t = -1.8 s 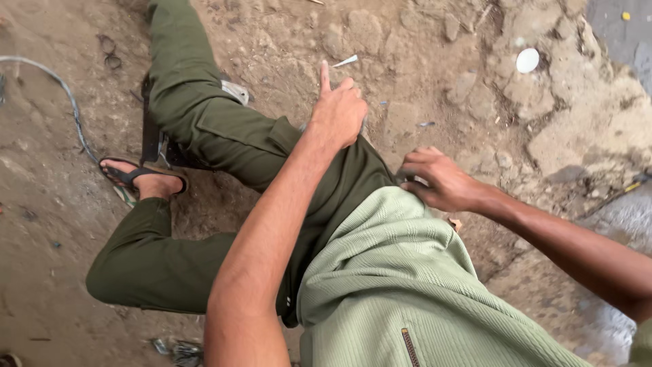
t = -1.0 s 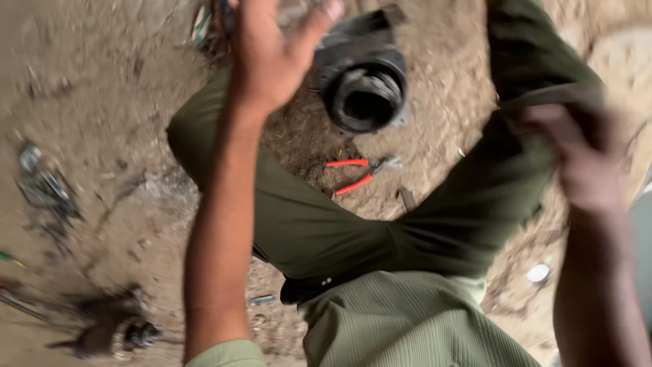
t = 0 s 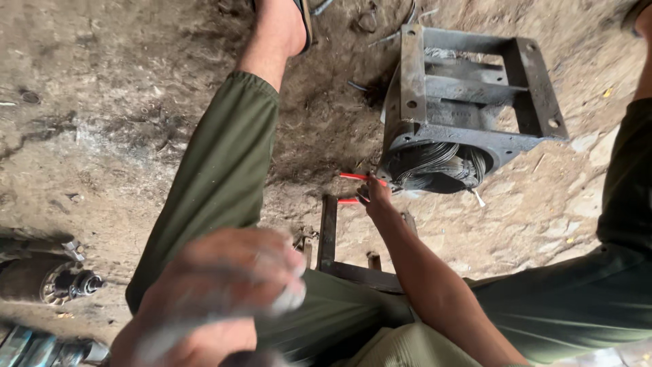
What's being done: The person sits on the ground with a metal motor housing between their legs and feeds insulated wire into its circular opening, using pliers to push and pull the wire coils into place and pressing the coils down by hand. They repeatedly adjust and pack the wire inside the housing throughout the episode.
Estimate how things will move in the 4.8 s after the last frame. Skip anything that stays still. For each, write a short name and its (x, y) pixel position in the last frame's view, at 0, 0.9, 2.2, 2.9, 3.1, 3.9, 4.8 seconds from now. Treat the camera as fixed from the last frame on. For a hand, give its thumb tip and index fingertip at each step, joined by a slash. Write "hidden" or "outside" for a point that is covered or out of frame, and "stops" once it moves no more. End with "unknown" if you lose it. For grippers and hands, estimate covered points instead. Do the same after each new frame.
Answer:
long red-handled cutting pliers: (373, 188) (488, 198) outside (492, 206) (468, 208) (469, 205) (473, 205)
left hand: (322, 328)/(315, 256) (572, 256)/(572, 182) (632, 224)/(603, 165) (620, 196)/(610, 116) (626, 212)/(615, 129) (619, 232)/(609, 163) (611, 193)/(600, 124)
right hand: (368, 163)/(364, 173) (487, 195)/(480, 192) (618, 247)/outside (461, 193)/(470, 173) (443, 196)/(449, 184) (444, 192)/(446, 188) (447, 186)/(448, 191)

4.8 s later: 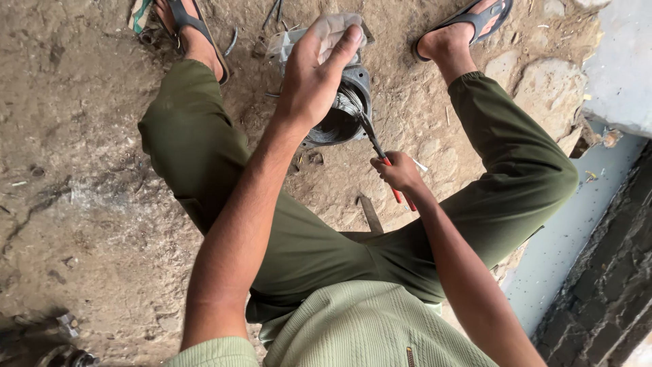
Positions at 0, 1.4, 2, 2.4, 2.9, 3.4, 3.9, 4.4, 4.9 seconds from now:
long red-handled cutting pliers: (382, 156) (385, 144) (385, 143) (389, 152) (385, 150) (384, 158) (388, 165) (382, 155) (380, 150)
left hand: (352, 36)/(357, 21) (360, 41)/(344, 10) (353, 51)/(331, 17) (357, 60)/(341, 34) (362, 121)/(354, 130) (395, 138)/(379, 128) (396, 154)/(385, 151) (388, 145)/(380, 141) (388, 140)/(382, 140)
right hand: (372, 161)/(380, 169) (376, 149)/(382, 156) (371, 148)/(379, 152) (377, 165)/(377, 150) (377, 162)/(375, 147) (375, 166)/(387, 146) (377, 182)/(374, 167) (375, 174)/(380, 165) (380, 176)/(382, 162)

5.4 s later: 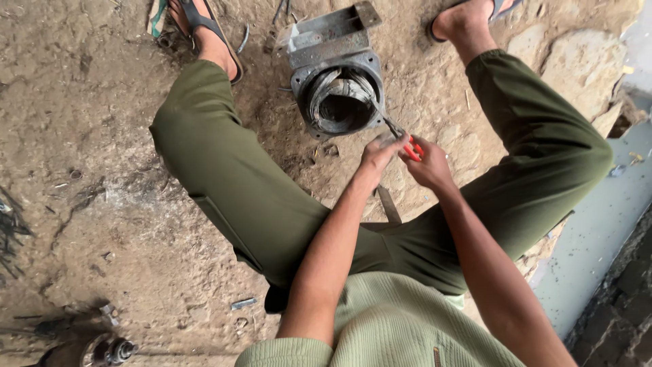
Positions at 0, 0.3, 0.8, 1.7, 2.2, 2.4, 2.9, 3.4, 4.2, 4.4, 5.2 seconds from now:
long red-handled cutting pliers: (402, 141) (404, 132) (396, 140) (397, 147) (402, 142) (402, 141) (401, 138) (398, 127) (401, 142) stops
left hand: (413, 131)/(390, 124) (391, 118)/(383, 121) (363, 110)/(363, 115) (372, 106)/(372, 118) (372, 108)/(370, 117) (370, 107)/(368, 118) (371, 98)/(365, 104) (373, 97)/(365, 100) (375, 107)/(371, 108) (374, 111)/(371, 118) (363, 111)/(356, 116)
right hand: (398, 154)/(409, 135) (414, 153)/(421, 143) (393, 152)/(394, 160) (387, 161)/(394, 162) (395, 152)/(402, 152) (394, 149)/(406, 159) (394, 138)/(393, 127) (390, 133)/(398, 133) (389, 152)/(399, 144) stops

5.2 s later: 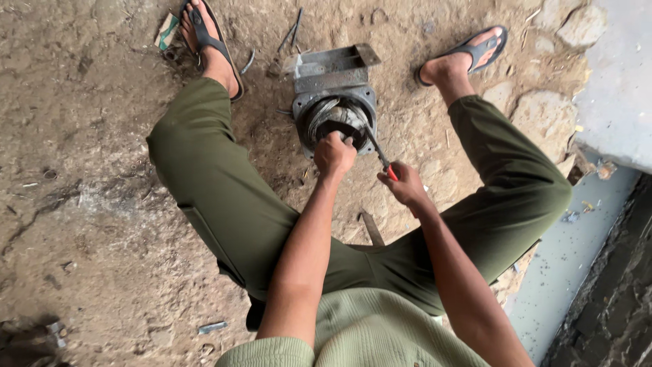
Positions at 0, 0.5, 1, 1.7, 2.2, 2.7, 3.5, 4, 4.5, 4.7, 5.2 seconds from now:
long red-handled cutting pliers: (386, 165) (410, 152) (383, 165) (407, 140) (408, 113) (412, 94) (397, 124) (397, 142) (399, 135) (404, 129) (397, 132)
left hand: (351, 136)/(345, 141) (354, 136)/(349, 140) (394, 143)/(379, 152) (402, 126)/(406, 136) (348, 110)/(344, 115) (357, 103)/(349, 103) (359, 124)/(343, 123) (344, 127)/(346, 128) (343, 124)/(343, 123) (339, 125)/(340, 124) (330, 127)/(333, 125)
right hand: (376, 174)/(386, 173) (394, 154)/(396, 151) (374, 173)/(376, 161) (414, 168)/(423, 130) (429, 137)/(426, 100) (436, 109)/(427, 84) (409, 128)/(412, 126) (397, 156)/(401, 158) (402, 154)/(411, 137) (409, 147)/(423, 120) (406, 147)/(418, 125)

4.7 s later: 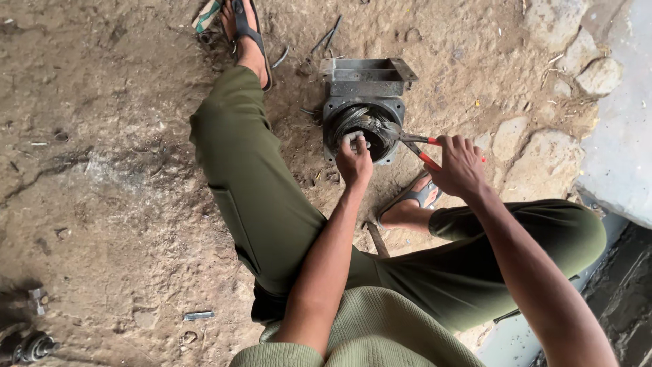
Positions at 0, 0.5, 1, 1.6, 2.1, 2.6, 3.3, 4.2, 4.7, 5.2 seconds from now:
long red-handled cutting pliers: (421, 146) (414, 148) (409, 152) (418, 149) (427, 145) (417, 144) (410, 153) (404, 158) (408, 159) (414, 158)
left hand: (360, 133)/(361, 132) (351, 133)/(353, 131) (342, 132)/(345, 132) (359, 129)/(360, 126) (359, 126)/(354, 130) (385, 148)/(378, 149) (387, 164)/(387, 167) (385, 155)/(390, 159) (406, 150)/(412, 154) (410, 150)/(413, 142)
right hand: (424, 164)/(440, 140) (421, 164)/(435, 144) (419, 171)/(422, 168) (373, 140)/(375, 136) (408, 153)/(407, 141) (418, 162)/(427, 138) (416, 169)/(419, 157) (403, 177)/(404, 158) (398, 176)/(394, 158) (416, 190)/(427, 157)

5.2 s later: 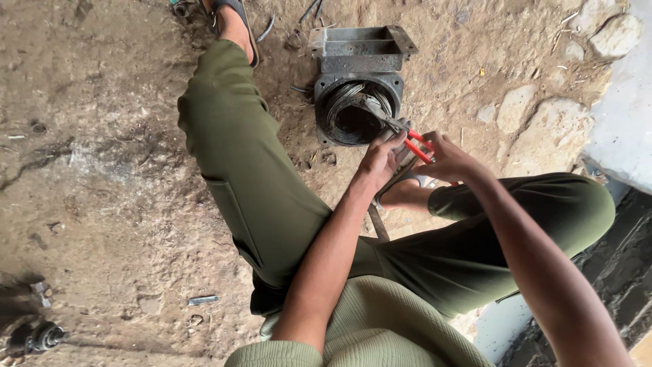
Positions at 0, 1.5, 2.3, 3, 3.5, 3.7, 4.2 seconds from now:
long red-handled cutting pliers: (410, 138) (413, 136) (409, 123) stops
left hand: (405, 131)/(409, 121) (426, 137)/(422, 136) (431, 144)/(426, 140) (420, 139)/(417, 137) (418, 139)/(406, 131) (420, 139)/(408, 131) (418, 141)/(411, 134)
right hand: (413, 171)/(424, 136) (413, 153)/(418, 147) (429, 142)/(432, 123) (426, 147)/(429, 118) (423, 142)/(432, 119) (424, 141)/(432, 119) (420, 147)/(422, 117)

